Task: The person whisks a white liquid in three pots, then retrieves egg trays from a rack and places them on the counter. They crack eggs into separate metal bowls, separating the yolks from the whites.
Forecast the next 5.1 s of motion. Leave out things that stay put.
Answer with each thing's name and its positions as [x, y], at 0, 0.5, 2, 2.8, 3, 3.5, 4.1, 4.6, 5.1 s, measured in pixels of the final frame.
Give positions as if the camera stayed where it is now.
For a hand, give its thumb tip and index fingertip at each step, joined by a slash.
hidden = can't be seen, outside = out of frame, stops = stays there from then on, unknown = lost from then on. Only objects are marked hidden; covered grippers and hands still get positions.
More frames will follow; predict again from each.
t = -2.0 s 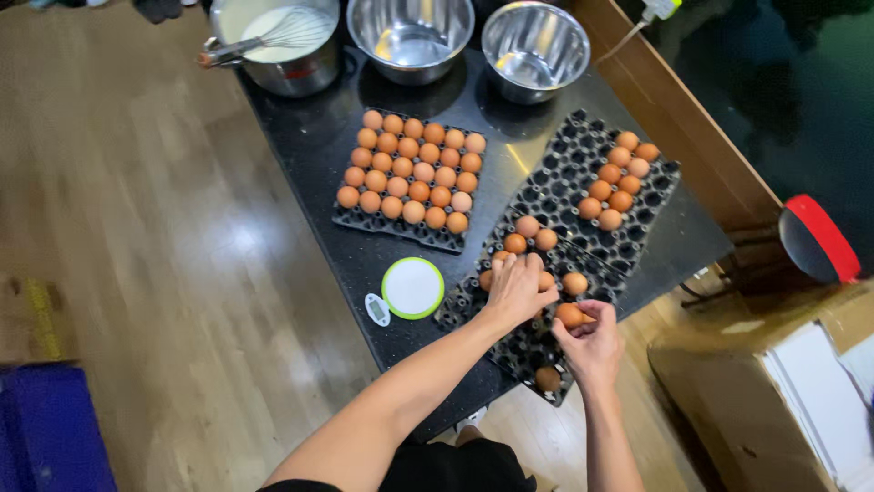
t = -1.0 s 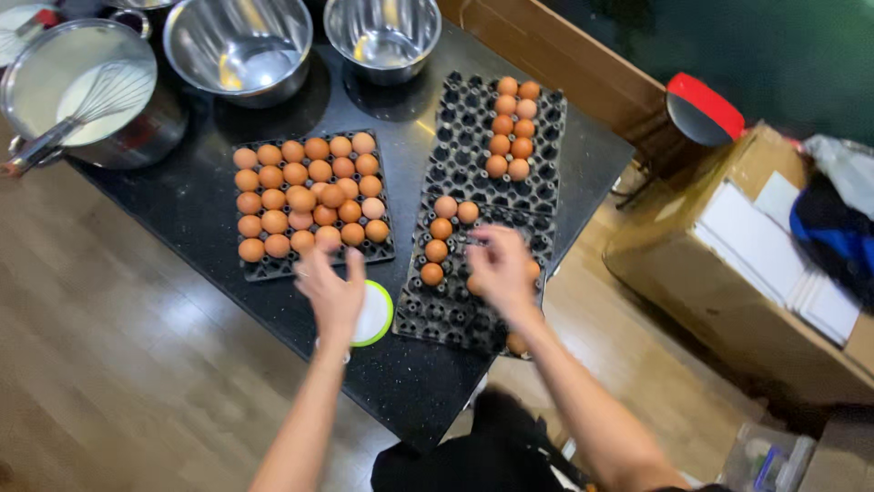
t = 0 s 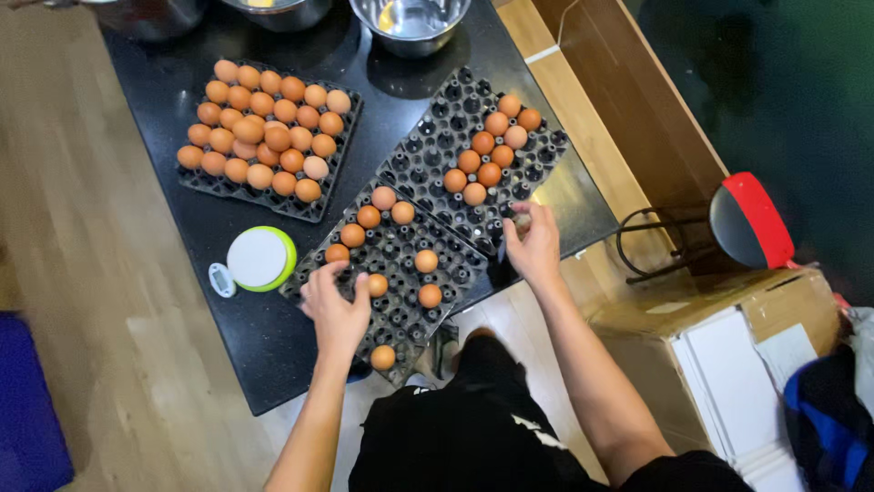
dusty black egg tray: [385, 280] [355, 276] stops
glossy black egg tray: [472, 161] [445, 153] stops
pair of brown eggs: [479, 168] hidden [427, 182] [412, 194] stops
pair of brown eggs: [493, 149] hidden [444, 158] [453, 187] [450, 183] [442, 198] [432, 200] stops
pair of brown eggs: [503, 115] [503, 115] [503, 115] [503, 115] [503, 115] [503, 115] [480, 118] [381, 155] [380, 158]
pair of brown eggs: [522, 128] [522, 128] [522, 128] [522, 128] [522, 128] [512, 126] [503, 124] [488, 109] [456, 211]
left hand: [366, 278]/[343, 263] [475, 149]/[460, 131] [437, 177]/[411, 182] [453, 208]/[438, 187] [450, 208]/[432, 187] [455, 209]/[435, 193] [491, 154]/[462, 117] [395, 152]/[332, 165] [401, 148]/[335, 166]
right hand: [506, 221]/[515, 208] [503, 167]/[484, 149] [437, 170]/[429, 152] [467, 194]/[447, 177] [464, 189]/[447, 168] [478, 152]/[467, 135] [501, 136]/[476, 111] [494, 147]/[473, 99] [434, 243]/[451, 195]

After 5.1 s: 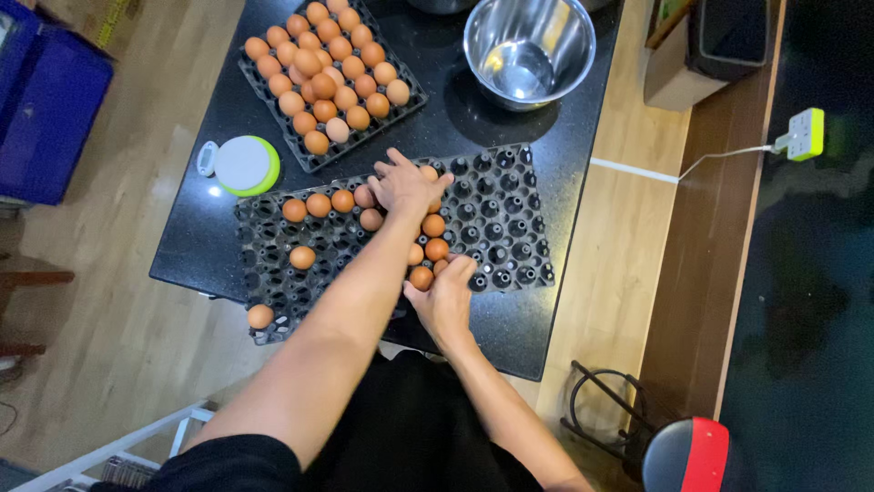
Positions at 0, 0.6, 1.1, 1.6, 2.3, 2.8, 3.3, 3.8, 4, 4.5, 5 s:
brown egg: [302, 257] [302, 257] [302, 257] [302, 257] [302, 257] [303, 250] [316, 204] [453, 183] [446, 182] stops
brown egg: [338, 301] [338, 301] [333, 295] [334, 284] [462, 234] stops
brown egg: [358, 271] [358, 271] [358, 271] [402, 266] [470, 259] stops
brown egg: [371, 219] [371, 219] [371, 219] [371, 219] [371, 219] [372, 213] [373, 207] [460, 208] stops
left hand: [451, 179]/[386, 152] [257, 244]/[241, 246] [344, 303]/[330, 288] [346, 291]/[327, 276] [451, 241]/[446, 221] [318, 251]/[300, 239] [340, 207]/[318, 192] [462, 193]/[457, 170] [405, 197]/[396, 169] [344, 209]/[342, 170] [280, 295]/[241, 288]
right hand: [403, 280]/[449, 254] [437, 279]/[457, 265] [379, 285]/[378, 271] [346, 275]/[344, 254] [469, 260]/[473, 249] [357, 215]/[369, 191] [363, 214]/[386, 192] [458, 219]/[483, 201] [477, 230]/[493, 218] [466, 225]/[475, 216] [322, 224]/[318, 199]

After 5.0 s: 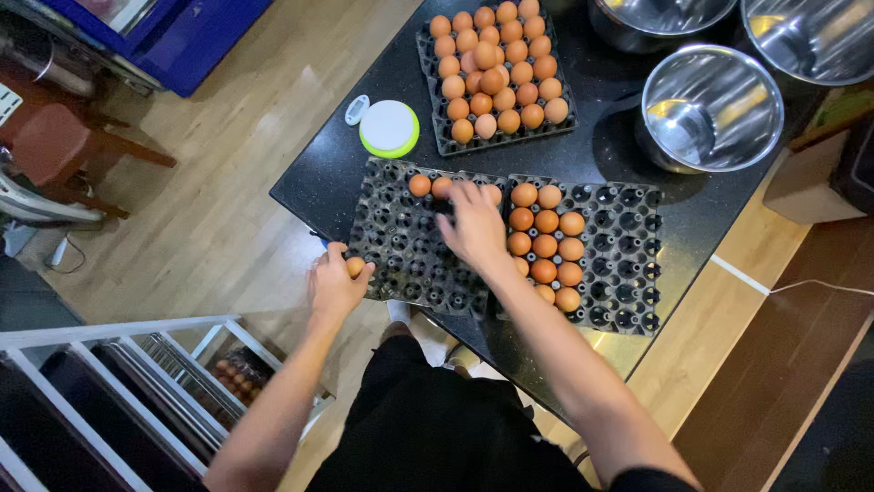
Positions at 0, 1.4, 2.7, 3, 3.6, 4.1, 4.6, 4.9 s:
dusty black egg tray: [423, 236] [423, 236] [423, 236] [423, 236] [420, 250] [419, 247] [370, 272] [300, 284]
brown egg: [355, 267] hidden [605, 202] [605, 202] [605, 202] [605, 202] [605, 202] hidden
pair of brown eggs: [430, 186] [430, 186] hidden [466, 194] [441, 174] [387, 192] [299, 224] [213, 274]
brown egg: [482, 202] [482, 202] [470, 188] hidden hidden hidden hidden hidden
left hand: [371, 267]/[341, 248] [613, 216]/[625, 199] [469, 209]/[481, 181] [472, 217]/[476, 190] [462, 187]/[451, 168] [414, 170]/[388, 180] [331, 213]/[333, 222] [233, 252]/[244, 266]
right hand: [442, 220]/[448, 197] [637, 288]/[640, 283] [501, 205]/[493, 182] [492, 221]/[506, 195] [477, 332]/[471, 344] [447, 291]/[439, 329] [410, 317]/[416, 343] [345, 325]/[358, 349]

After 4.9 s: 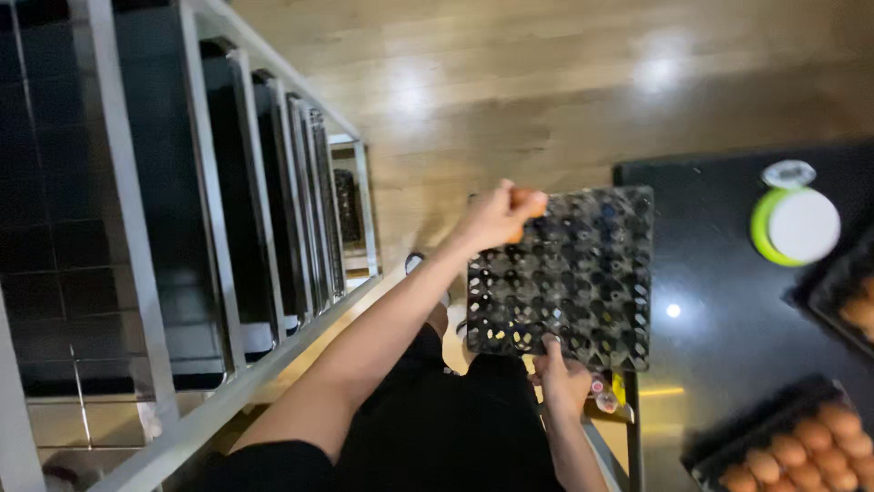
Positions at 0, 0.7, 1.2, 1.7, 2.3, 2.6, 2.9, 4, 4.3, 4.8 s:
dusty black egg tray: [560, 279] [405, 182] [352, 200] [328, 207] [331, 206] [328, 206] stops
pair of brown eggs: [523, 215] [382, 248] [368, 266] [343, 263] [345, 255] [340, 256] [342, 254] [352, 246] [359, 245] [349, 245]
left hand: [540, 197]/[518, 201] [369, 238]/[378, 248] [354, 264]/[364, 264] [328, 266]/[339, 262] [333, 255]/[340, 254] [327, 253]/[329, 254] [327, 251]/[329, 249] [339, 244]/[342, 244] [350, 239]/[352, 242] [337, 240]/[338, 245]
right hand: [548, 337]/[539, 363] [431, 208]/[442, 215] [377, 216]/[385, 219] [339, 196]/[326, 197] [302, 161]/[298, 148] [330, 179]/[323, 164] [329, 179]/[330, 165] [319, 177]/[316, 161] [323, 178]/[317, 165] [320, 167]/[322, 159]

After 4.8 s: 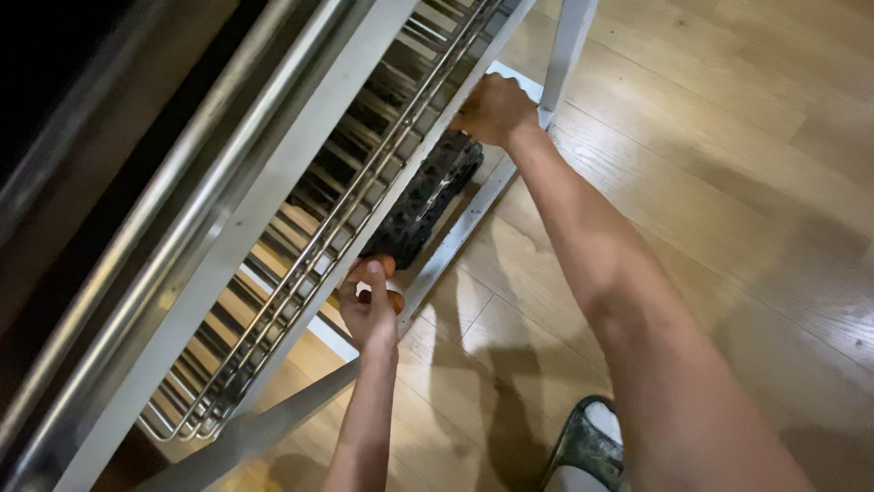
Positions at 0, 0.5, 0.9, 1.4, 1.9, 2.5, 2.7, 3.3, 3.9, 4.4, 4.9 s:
dusty black egg tray: [403, 184] [399, 187] [399, 187] [406, 176] [398, 175] [390, 174] [390, 174] [405, 157] [440, 158] hidden hidden
left hand: [375, 263]/[372, 268] [351, 273]/[375, 279] [330, 153]/[339, 160] [367, 181]/[360, 185] [363, 189]/[348, 192] [316, 237]/[338, 220] [331, 213]/[354, 191] [351, 167]/[374, 160] [523, 314]/[531, 304] unknown
right hand: [453, 121]/[467, 112] [413, 203]/[404, 212] [364, 135]/[359, 115] [377, 137]/[365, 114] [431, 135]/[417, 112] [483, 132]/[482, 116] [503, 137]/[501, 128] [523, 144]/[519, 132] [656, 282]/[650, 287] unknown

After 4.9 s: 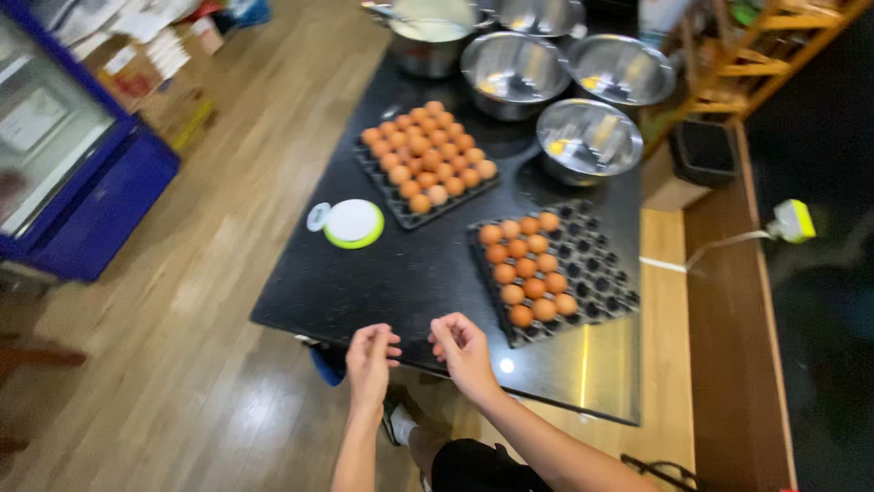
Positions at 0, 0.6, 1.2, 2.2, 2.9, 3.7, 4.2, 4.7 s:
trash bin with black liner: [690, 164] [690, 164] [690, 164] [690, 164] [686, 170] [631, 175] [635, 146] [635, 146]
left hand: [383, 332]/[389, 331] [553, 313]/[549, 315] [635, 224]/[628, 225] [671, 159]/[666, 163] [652, 151]/[649, 155] [637, 158]/[633, 160] [643, 51]/[636, 51] [607, 68]/[600, 65]
right hand: [436, 326]/[434, 334] [605, 317]/[601, 315] [735, 249]/[729, 241] [703, 169]/[700, 179] [681, 180]/[708, 188] [657, 184]/[669, 179] [609, 117]/[603, 124] [596, 80]/[579, 98]

